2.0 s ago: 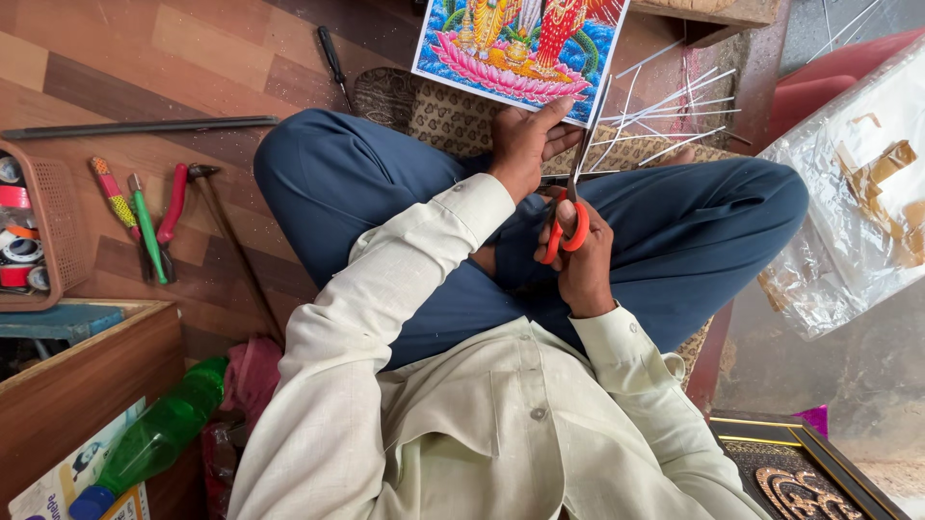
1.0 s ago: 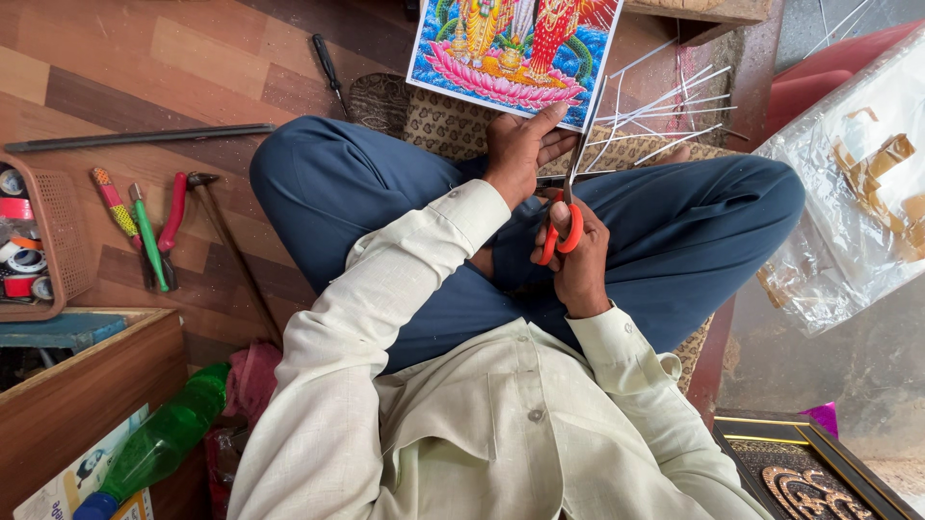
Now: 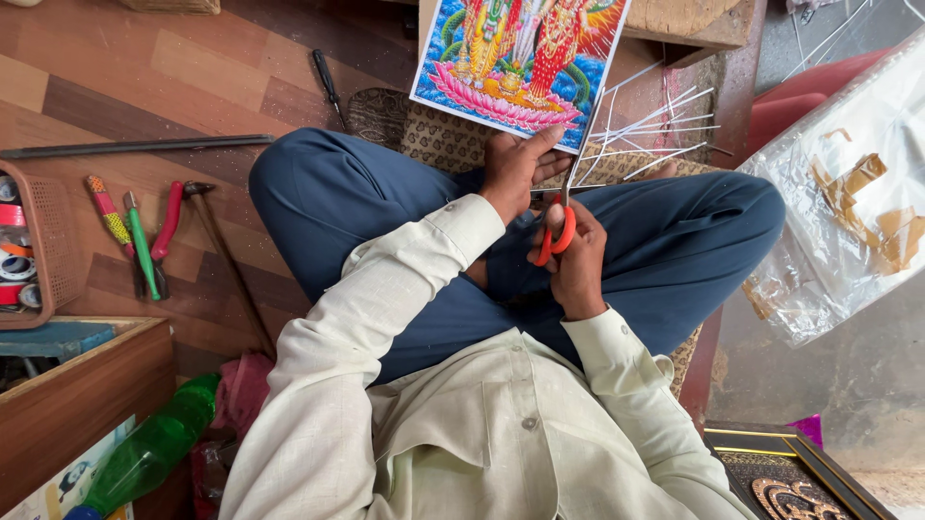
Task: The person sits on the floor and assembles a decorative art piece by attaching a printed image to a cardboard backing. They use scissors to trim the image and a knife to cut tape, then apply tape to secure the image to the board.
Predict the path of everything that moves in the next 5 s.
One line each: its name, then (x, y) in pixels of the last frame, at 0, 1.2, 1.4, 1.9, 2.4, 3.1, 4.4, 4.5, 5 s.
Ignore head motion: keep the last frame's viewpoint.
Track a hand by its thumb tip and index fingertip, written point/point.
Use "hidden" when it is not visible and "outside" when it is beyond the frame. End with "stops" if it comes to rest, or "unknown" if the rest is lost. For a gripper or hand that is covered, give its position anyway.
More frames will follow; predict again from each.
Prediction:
colorful print of two deities on a lotus: (523, 43) (590, 34) (591, 33) (597, 12) outside outside outside outside outside
orange-handled scissors: (564, 196) (677, 227) (680, 230) (732, 176) (841, 34) outside outside (605, 510) (623, 458)
brown cardboard backing board: (428, 22) (428, 22) (428, 22) (428, 22) (428, 22) (428, 22) (428, 22) (428, 22) outside
left hand: (553, 128)/(554, 121) (627, 207)/(620, 205) (629, 207)/(619, 192) (642, 222)/(638, 181) (679, 151)/(673, 100) outside (706, 242)/(731, 257) (757, 278)/(733, 261) (481, 181)/(477, 32)
right hand: (551, 202)/(538, 197) (679, 242)/(642, 271) (674, 245)/(641, 274) (752, 189)/(700, 225) (860, 32)/(771, 99) outside outside outside (733, 195)/(872, 45)

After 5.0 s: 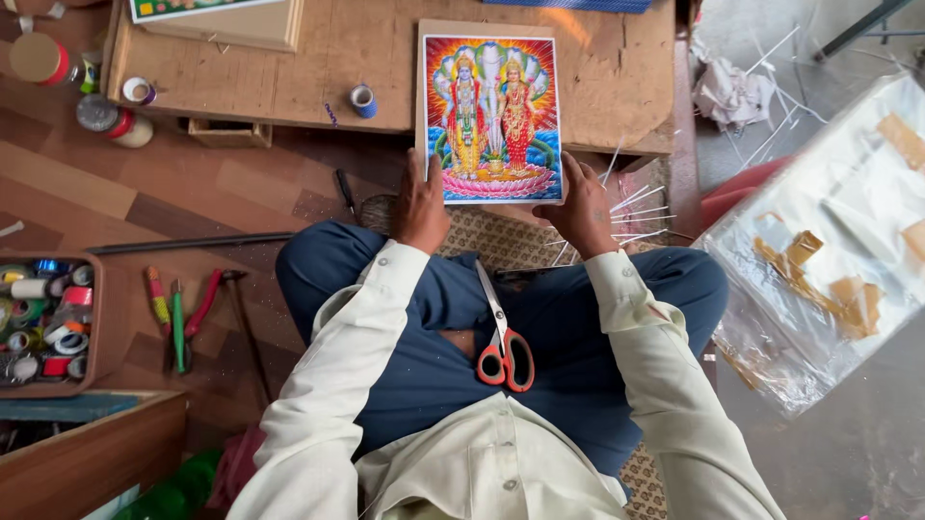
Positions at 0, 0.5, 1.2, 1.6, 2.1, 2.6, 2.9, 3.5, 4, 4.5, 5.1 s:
colorful print of two deities on a lotus: (493, 117) (488, 104) (488, 97) (494, 99) (496, 103) (502, 108) (501, 108) (500, 109) (500, 106) (508, 103) (503, 112)
left hand: (437, 204)/(432, 154) (437, 188)/(429, 143) (442, 185)/(428, 141) (457, 186)/(448, 153) (458, 187)/(445, 147) (468, 195)/(452, 153) (468, 195)/(457, 158) (470, 195)/(456, 157) (470, 193)/(457, 156) (484, 186)/(479, 171) (445, 144)/(435, 130)
right hand: (539, 210)/(565, 155) (520, 199)/(544, 157) (527, 187)/(545, 159) (537, 183)/(555, 153) (537, 186)/(555, 161) (550, 187)/(568, 162) (551, 188)/(561, 162) (546, 185)/(569, 162) (547, 180)/(571, 158) (580, 166)/(602, 157) (491, 234)/(490, 223)

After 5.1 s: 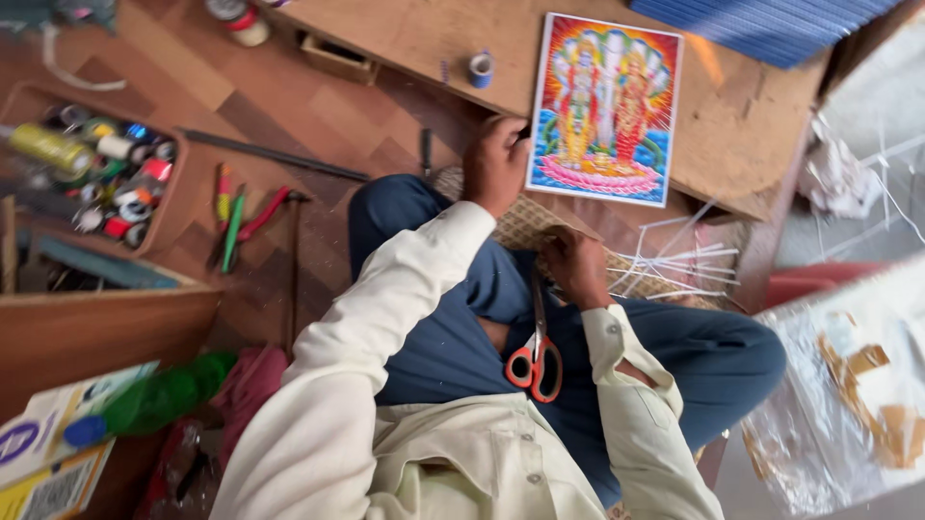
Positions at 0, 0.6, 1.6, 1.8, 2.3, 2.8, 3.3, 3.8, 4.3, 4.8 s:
clear plastic sheet: hidden hidden hidden hidden hidden hidden hidden (826, 405) (847, 439) (678, 383)
left hand: (529, 139)/(523, 122) (533, 179)/(522, 177) (759, 449)/(761, 414) (755, 441)/(765, 408) (818, 435)/(818, 434) (838, 442)/(855, 442) (840, 434)/(869, 436) (838, 433)/(870, 432) (838, 444)/(859, 414) (670, 328)/(683, 322)
right hand: (545, 246)/(547, 235) (590, 251)/(616, 232) (779, 502)/(755, 498) (778, 484)/(758, 476) (793, 479)/(784, 472) (828, 378)/(843, 386) outside (883, 371)/(896, 380) (763, 423)/(771, 428) (564, 390)/(587, 366)

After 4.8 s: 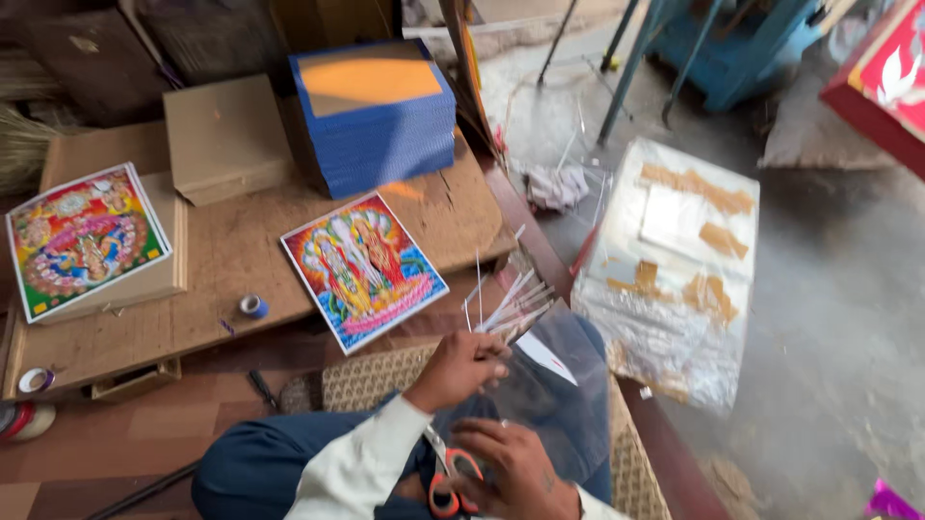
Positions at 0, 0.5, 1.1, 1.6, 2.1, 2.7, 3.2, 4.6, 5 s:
clear plastic sheet: (542, 393) (375, 285) (349, 259) (351, 272) (355, 274) (353, 268) stops
left hand: (502, 361)/(508, 350) (315, 277)/(306, 255) (321, 287)/(303, 274) (364, 347)/(324, 312) (360, 349)/(335, 320) (362, 341)/(338, 321) (356, 336)/(320, 309) (332, 322)/(322, 306) (330, 324)/(319, 309)
right hand: (454, 480)/(454, 444) (465, 314)/(461, 300) (428, 268)/(432, 255) (444, 298)/(441, 268) (444, 298)/(441, 277) stops

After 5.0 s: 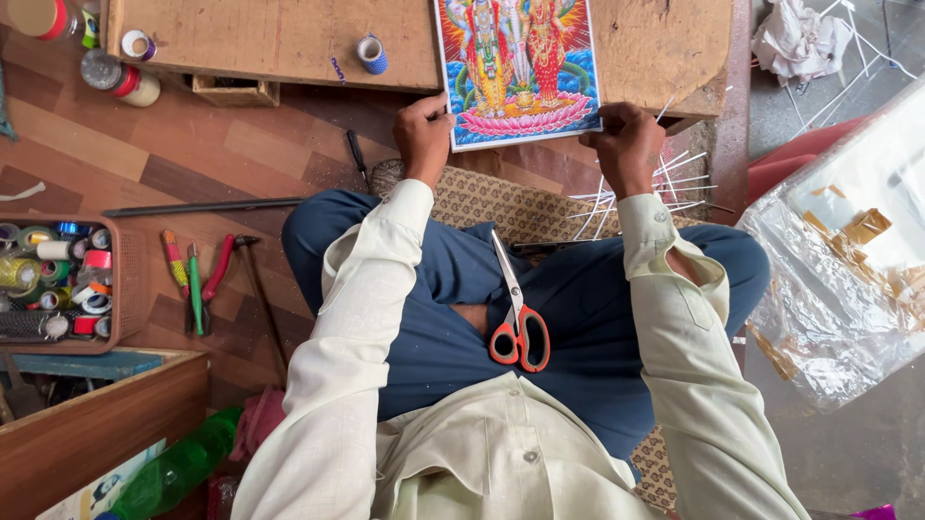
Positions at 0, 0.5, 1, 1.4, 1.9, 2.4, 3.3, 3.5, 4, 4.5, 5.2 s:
roll of blue dotted tape: (371, 55) (371, 55) (371, 55) (371, 55) (371, 55) (376, 47) (515, 173) (514, 180) (450, 177) (437, 159) (437, 154)
left hand: (450, 118)/(443, 94) (455, 121)/(448, 98) (455, 118)/(451, 90) (460, 116)/(452, 91) (443, 101)/(428, 89) (382, 58)/(380, 45) (514, 189)/(515, 177) (524, 198)/(509, 187) (484, 184)/(461, 186) (463, 158)/(450, 150) (462, 152)/(452, 149)
right hand: (584, 138)/(599, 117) (584, 139)/(602, 114) (542, 142)/(543, 122) (547, 136)/(544, 120) (544, 137)/(545, 119) (551, 139)/(547, 123) (535, 174)/(531, 166) (533, 177)/(532, 175) (597, 143)/(598, 151) (608, 130)/(606, 139) (606, 128)/(603, 138)

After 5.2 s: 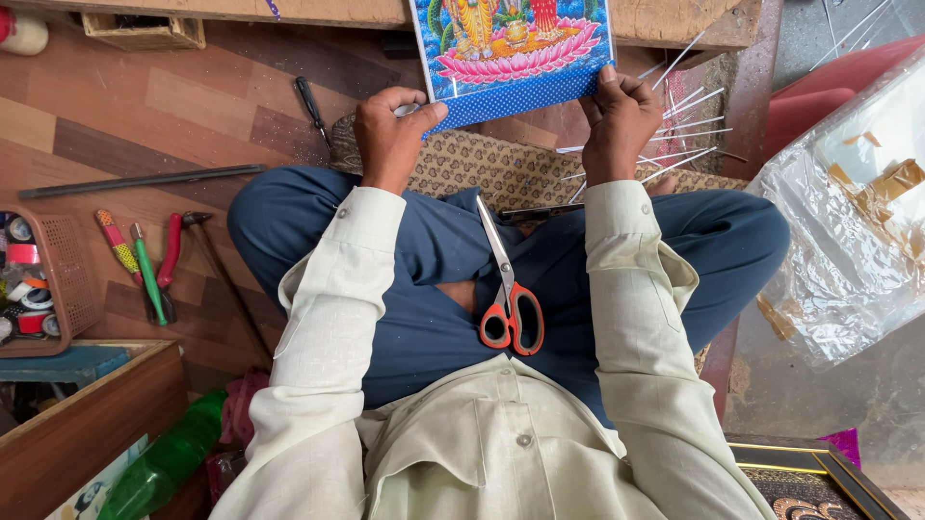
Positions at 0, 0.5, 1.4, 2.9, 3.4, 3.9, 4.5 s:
roll of blue dotted tape: (409, 113) (410, 112) (412, 113) (411, 115) (414, 116) (427, 123) (431, 112)
left hand: (440, 108)/(428, 102) (441, 104)/(425, 96) (438, 102)/(431, 103) (437, 102)/(433, 101) (438, 103)/(430, 98) (447, 109)/(446, 114) (443, 109)/(438, 94)
right hand: (613, 68)/(609, 80) (611, 62)/(615, 78) (608, 65)/(613, 70) (588, 67)/(587, 36) (632, 57)/(591, 35) (497, 216)/(493, 208) (493, 324)/(512, 285)

